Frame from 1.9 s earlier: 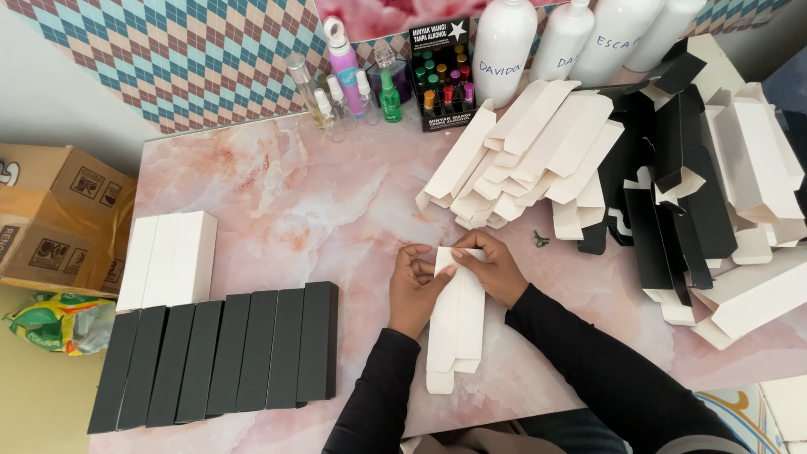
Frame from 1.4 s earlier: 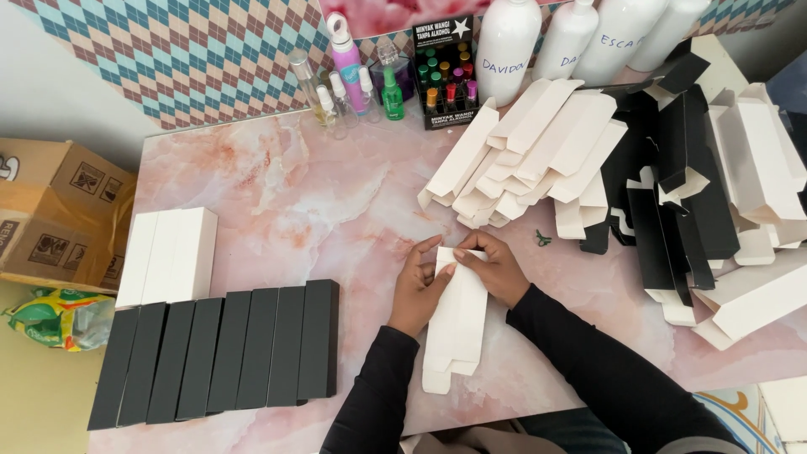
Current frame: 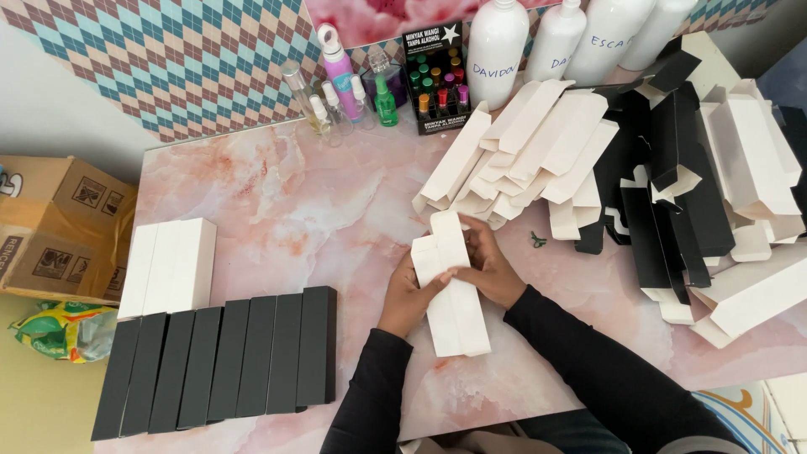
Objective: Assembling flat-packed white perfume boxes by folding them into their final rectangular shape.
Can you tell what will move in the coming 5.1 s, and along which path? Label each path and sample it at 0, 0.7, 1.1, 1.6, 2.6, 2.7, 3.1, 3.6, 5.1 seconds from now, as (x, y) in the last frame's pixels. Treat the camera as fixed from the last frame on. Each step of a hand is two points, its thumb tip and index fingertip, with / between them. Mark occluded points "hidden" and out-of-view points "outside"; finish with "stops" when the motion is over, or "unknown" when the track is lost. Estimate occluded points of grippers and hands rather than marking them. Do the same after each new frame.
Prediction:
white cardboard perfume box: (451, 293) (453, 295) (457, 303) (453, 306) (451, 307) (449, 307) (448, 307) (448, 307) (437, 245)
left hand: (453, 270)/(436, 236) (453, 276)/(410, 228) (429, 255)/(432, 254) (425, 255)/(429, 253) (439, 258)/(428, 255) (437, 258)/(427, 254) (439, 261)/(427, 252) (436, 262)/(424, 249) (448, 272)/(412, 242)
right hand: (447, 272)/(456, 212) (458, 254)/(461, 244) (452, 257)/(454, 242) (451, 256)/(456, 256) (451, 260)/(458, 260) (449, 261)/(455, 261) (449, 259)/(457, 262) (450, 262)/(457, 258) (441, 280)/(447, 233)

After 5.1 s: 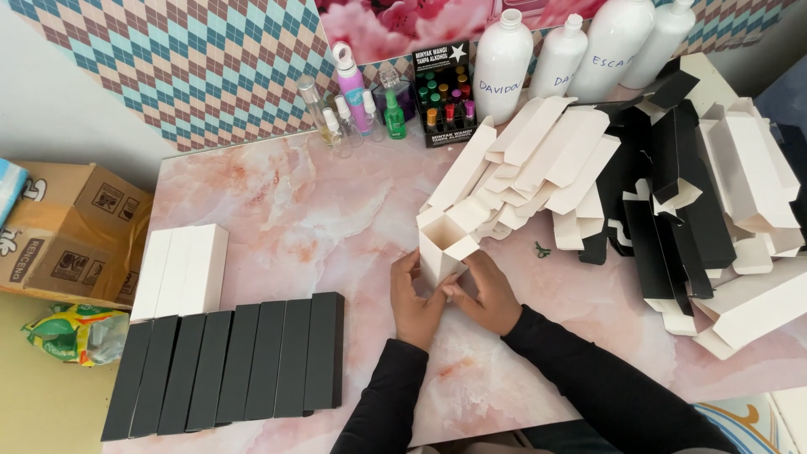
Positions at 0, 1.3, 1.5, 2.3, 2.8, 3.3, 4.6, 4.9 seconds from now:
white cardboard perfume box: (443, 252) (419, 267) (410, 265) (438, 279) (453, 273) (451, 280) (465, 282) (472, 275)
left hand: (453, 279)/(419, 249) (407, 251)/(407, 242) (385, 250)/(390, 245) (419, 260)/(400, 234) (439, 277)/(424, 235) (446, 277)/(414, 237) (464, 294)/(426, 242) (472, 304)/(437, 242)
right hand: (447, 286)/(453, 240) (446, 291)/(436, 271) (451, 305)/(433, 260) (454, 277)/(451, 249) (464, 265)/(484, 218) (457, 269)/(445, 260) (472, 238)/(470, 244) (466, 247)/(469, 247)

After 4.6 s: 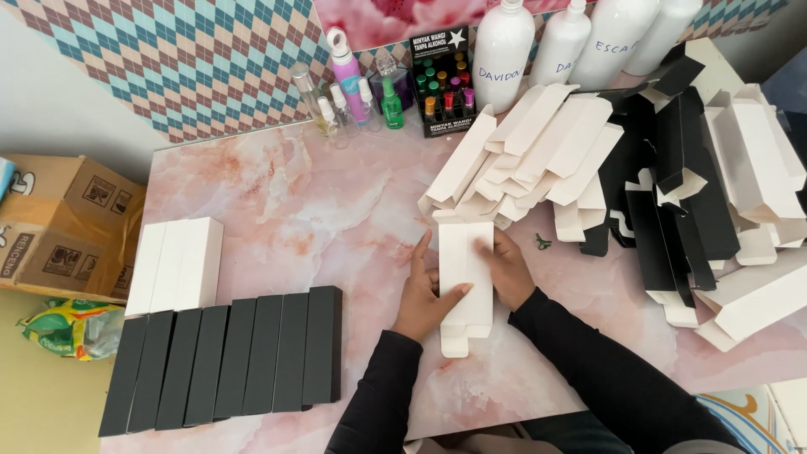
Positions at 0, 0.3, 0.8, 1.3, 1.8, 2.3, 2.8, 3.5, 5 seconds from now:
white cardboard perfume box: (465, 276) (472, 270) (467, 254) (478, 253) (471, 274) (473, 289) (470, 267) (447, 244) (436, 229)
left hand: (464, 289)/(425, 236) (472, 299)/(436, 236) (467, 291)/(430, 232) (476, 295)/(444, 229) (472, 293)/(444, 235) (472, 296)/(443, 237) (465, 287)/(433, 234) (445, 275)/(418, 237) (449, 279)/(419, 232)
right hand: (472, 232)/(470, 238) (466, 241)/(469, 240) (453, 260)/(463, 243) (470, 240)/(474, 236) (469, 242)/(468, 242) (472, 240)/(474, 241) (469, 245)/(469, 241) (463, 269)/(457, 242) (483, 254)/(473, 271)

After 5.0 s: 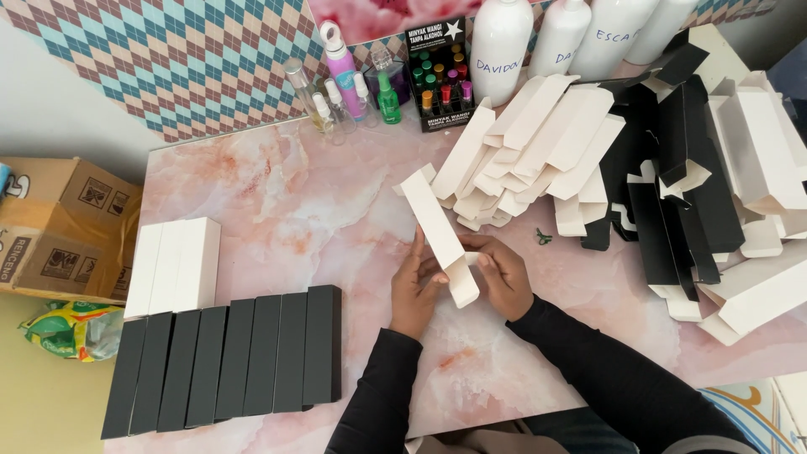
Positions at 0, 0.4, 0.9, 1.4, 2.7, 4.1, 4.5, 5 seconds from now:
left hand: (448, 275)/(417, 227) (442, 272)/(430, 236) (460, 276)/(442, 240) (443, 269)/(436, 243) (438, 275)/(430, 242) stops
right hand: (482, 249)/(472, 266) (466, 264)/(461, 261) (463, 263)/(464, 239) (462, 264)/(458, 245) (457, 274)/(454, 242) (469, 264)/(456, 256) stops

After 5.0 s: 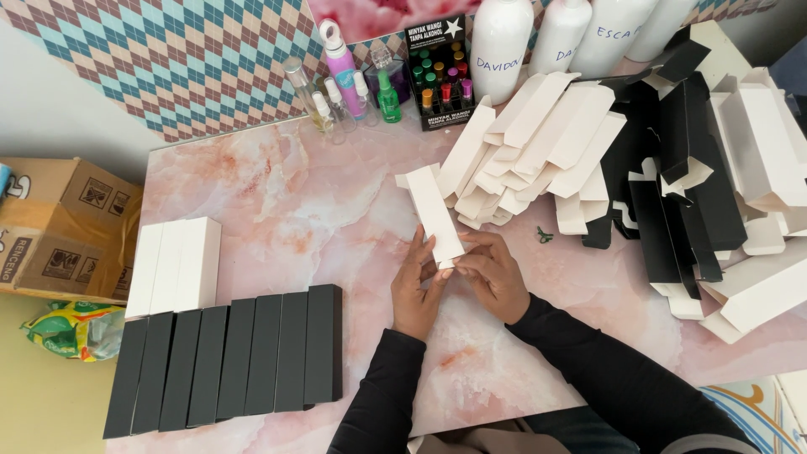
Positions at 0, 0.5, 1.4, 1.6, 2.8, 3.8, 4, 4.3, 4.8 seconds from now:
white cardboard perfume box: (435, 217) (434, 216) (438, 215) (440, 216) (458, 285) (466, 293) (468, 293) (469, 292) (451, 295)
left hand: (446, 268)/(430, 237) (446, 269)/(430, 236) (446, 267)/(441, 245) (443, 268)/(444, 253) (461, 311)/(447, 277) (469, 316)/(444, 292) (470, 321)/(454, 303) (466, 318)/(463, 305) (411, 271)/(404, 243)
right hand: (466, 263)/(452, 261) (464, 263)/(453, 261) (463, 261)/(466, 254) (465, 262)/(466, 252) (474, 306)/(463, 274) (485, 306)/(478, 302) (485, 308)/(476, 307) (481, 309)/(475, 305) (455, 290)/(458, 237)

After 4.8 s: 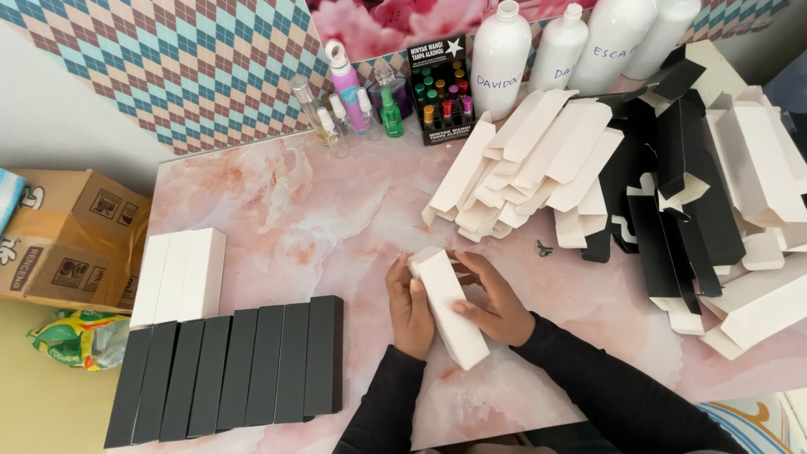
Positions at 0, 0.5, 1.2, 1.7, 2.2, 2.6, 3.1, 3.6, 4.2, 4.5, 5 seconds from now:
white cardboard perfume box: (449, 308) (466, 303) (459, 303) (451, 297) (450, 302) (451, 282) (467, 294) (471, 291) (456, 279) (466, 295) (468, 292)
left hand: (410, 284)/(404, 256) (471, 306)/(445, 244) (451, 282)/(451, 248) (429, 270)/(440, 246) (432, 268)/(448, 242) (432, 268)/(439, 247) (449, 278)/(466, 261) (473, 306)/(458, 251) (436, 270)/(444, 248) (466, 321)/(457, 258) (478, 308)/(459, 248)
right hand: (453, 303)/(456, 251) (469, 257)/(473, 245) (477, 252)/(471, 244) (447, 313)/(474, 223) (463, 272)/(460, 242) (455, 306)/(480, 219) (487, 247)/(486, 236) (465, 268)/(487, 235) (451, 303)/(481, 218) (469, 273)/(494, 224) (452, 287)/(482, 228)

